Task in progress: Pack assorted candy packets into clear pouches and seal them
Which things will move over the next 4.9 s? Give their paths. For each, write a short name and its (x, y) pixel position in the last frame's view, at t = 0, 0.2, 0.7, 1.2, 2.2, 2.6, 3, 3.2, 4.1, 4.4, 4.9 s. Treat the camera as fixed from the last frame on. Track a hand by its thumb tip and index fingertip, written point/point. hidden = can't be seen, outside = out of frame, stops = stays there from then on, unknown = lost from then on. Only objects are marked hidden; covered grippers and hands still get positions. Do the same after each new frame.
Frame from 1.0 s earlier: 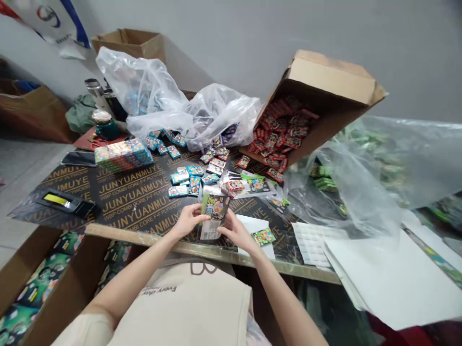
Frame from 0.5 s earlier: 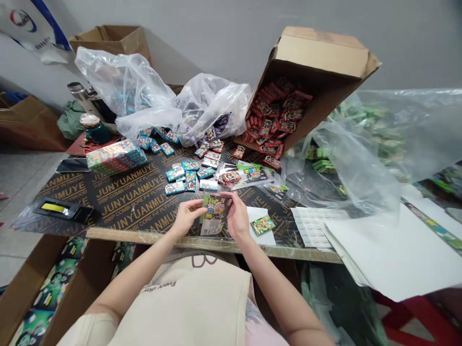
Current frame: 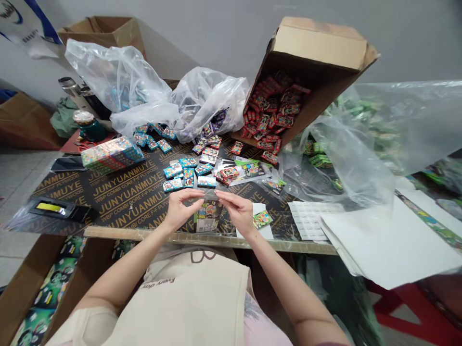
clear pouch with green printed card: (208, 213) (207, 214) (207, 214) (175, 207) (171, 219) (174, 215) (179, 210) (182, 207) (163, 214) (163, 214) (172, 210)
blue candy packet: (206, 181) (206, 181) (206, 181) (206, 181) (212, 207) (205, 214) (206, 212) (206, 207) hidden hidden hidden
red candy packet: hidden hidden hidden hidden hidden hidden hidden hidden (199, 197) (196, 210) (211, 198)
left hand: (202, 198)/(204, 196) (205, 199)/(204, 196) (203, 205)/(205, 203) (152, 196)/(150, 195) (190, 226)/(199, 205) (190, 225)/(198, 195) (190, 223)/(194, 188) (193, 221)/(196, 186) (196, 195)/(195, 202) (196, 204)/(196, 211) (196, 219)/(196, 196)
right hand: (220, 200)/(216, 196) (218, 200)/(215, 197) (220, 206)/(215, 203) (210, 179)/(209, 168) (210, 219)/(209, 196) (204, 225)/(203, 202) (205, 225)/(203, 201) (204, 224)/(208, 196) (195, 212)/(194, 187) (201, 221)/(201, 192) (209, 211)/(213, 187)

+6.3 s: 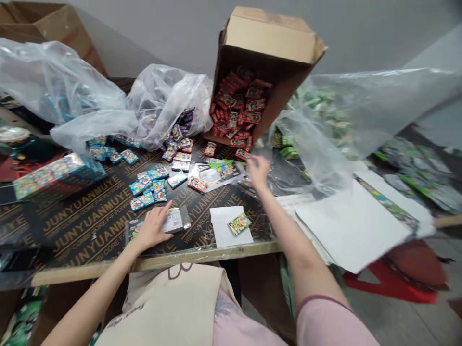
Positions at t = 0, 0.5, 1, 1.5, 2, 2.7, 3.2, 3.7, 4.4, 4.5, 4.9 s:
clear pouch with green printed card: (157, 224) (164, 218) (160, 221) (153, 224) (150, 227) (138, 234) (148, 233) (151, 230) (145, 237) (146, 232) (152, 230)
purple candy packet: hidden hidden hidden hidden (185, 146) (181, 211) (179, 225) hidden hidden hidden hidden
red candy packet: hidden hidden hidden (196, 179) (196, 179) (196, 179) (196, 179) (195, 184) (185, 207) (188, 208) (184, 218)
left hand: (171, 232)/(171, 201) (181, 226)/(171, 200) (171, 226)/(173, 205) (168, 234)/(167, 205) (166, 239)/(167, 209) (175, 219)/(176, 215) (165, 241)/(163, 205) (168, 237)/(163, 203) (174, 218)/(175, 208) (173, 234)/(171, 205) (165, 238)/(162, 205)
right hand: (251, 159)/(251, 158) (185, 205)/(186, 209) (184, 209)/(189, 212) (193, 159)/(199, 153) (186, 151)/(188, 142) (181, 223)/(181, 197) (180, 240)/(176, 209) (190, 201)/(189, 180) (184, 221)/(180, 194) (187, 223)/(181, 197) (184, 235)/(177, 208)

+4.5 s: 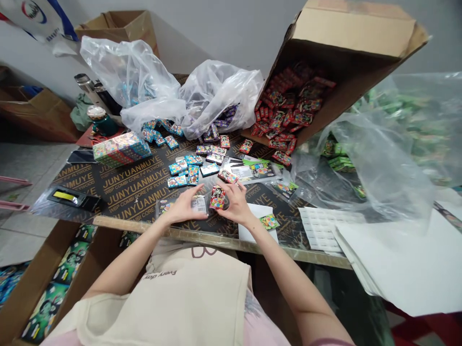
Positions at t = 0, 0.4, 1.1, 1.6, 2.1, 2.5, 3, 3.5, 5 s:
clear pouch with green printed card: (182, 206) (184, 207) (188, 203) (187, 205) (183, 207) (180, 204) (180, 204) (180, 205) (216, 211)
red candy packet: (217, 197) (211, 205) hidden hidden hidden hidden hidden hidden hidden
green candy packet: hidden hidden hidden hidden hidden (251, 173) (226, 188) (216, 201) hidden
small bunch of green candy packets: hidden hidden hidden hidden hidden (252, 175) (229, 170) stops
left hand: (204, 214)/(205, 189) (193, 218)/(196, 188) (199, 212)/(198, 183) (196, 214)/(209, 203) (194, 214)/(206, 204) (241, 184)/(235, 172) (225, 184)/(228, 188) (193, 217)/(197, 189) (215, 190)/(213, 189)
right hand: (216, 208)/(216, 184) (211, 220)/(209, 193) (213, 212)/(216, 186) (343, 161)/(355, 162) unknown

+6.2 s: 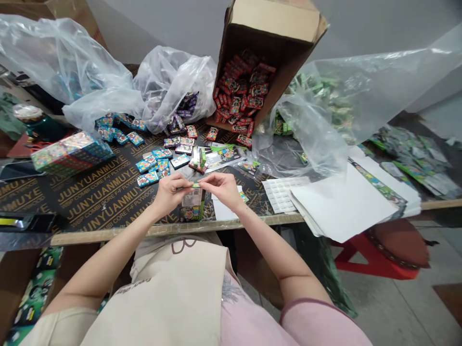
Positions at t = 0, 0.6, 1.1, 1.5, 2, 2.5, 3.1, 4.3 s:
clear pouch with green printed card: (193, 202) (192, 202) (172, 195) (168, 195) stops
green multicolored candy packet: (242, 196) (242, 196) (237, 199) (249, 196) (250, 198) (260, 194) stops
left hand: (194, 187)/(193, 186) (192, 189)/(192, 189) (157, 179)/(155, 178) (216, 200)/(219, 192) (231, 222)/(227, 223) (225, 222)/(220, 222) (218, 206)/(206, 184) (209, 197)/(200, 195)
right hand: (198, 183)/(199, 183) (195, 187)/(196, 189) (227, 195)/(237, 174) (244, 195)/(254, 182) (254, 190)/(249, 187) (243, 206)/(238, 200) (242, 194)/(238, 188) (231, 196)/(232, 198)

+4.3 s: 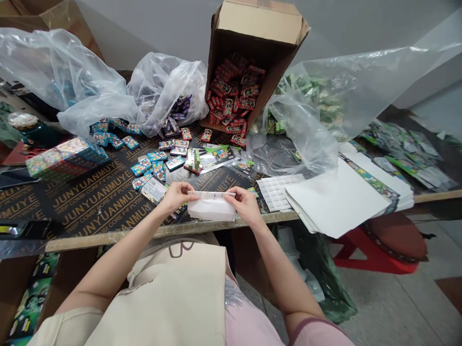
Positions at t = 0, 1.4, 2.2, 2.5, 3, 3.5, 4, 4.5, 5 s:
clear pouch with green printed card: (162, 197) (162, 197) (162, 197) (162, 197) (162, 197) (172, 200) (181, 196) (179, 201) (178, 203)
green multicolored candy packet: (252, 193) (251, 189) (227, 199) stops
small white sticker sheet: (212, 206) (222, 200) (229, 202) (226, 202) (219, 205) stops
left hand: (202, 197)/(193, 196) (214, 192)/(208, 194) (213, 195)/(214, 196) (212, 196)/(214, 196) (212, 193)/(214, 194) (159, 191)/(151, 185) (179, 181)/(180, 175) (183, 186)/(184, 185) (180, 188)/(181, 189)
right hand: (223, 196)/(225, 198) (242, 194)/(253, 178) (218, 193)/(215, 196) (225, 192)/(221, 180) (224, 194)/(220, 183) (224, 188)/(228, 175) (197, 173)/(211, 152) (192, 181)/(200, 159) (185, 175)/(183, 144)

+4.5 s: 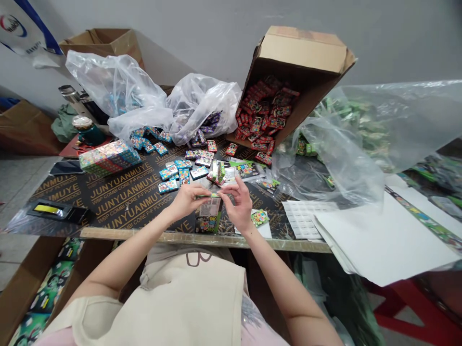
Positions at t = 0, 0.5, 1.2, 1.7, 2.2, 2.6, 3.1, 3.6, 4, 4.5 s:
clear pouch with green printed card: (209, 212) (210, 214) (207, 215) (208, 214) (206, 188) (201, 213) stops
left hand: (212, 198)/(212, 197) (208, 199)/(209, 200) (206, 201)/(206, 200) (209, 201)/(208, 190) (182, 195)/(171, 181) (201, 191)/(201, 188) (199, 195)/(197, 194) (197, 201)/(200, 202) (199, 199)/(199, 200) (198, 202)/(201, 204)
right hand: (221, 194)/(233, 175) (219, 188)/(221, 159) (209, 196)/(198, 169) (210, 190)/(213, 169) (223, 187)/(237, 173) (207, 196)/(211, 174) (208, 192)/(213, 178) (212, 198)/(215, 184) (214, 198)/(217, 184) (213, 206)/(209, 200)

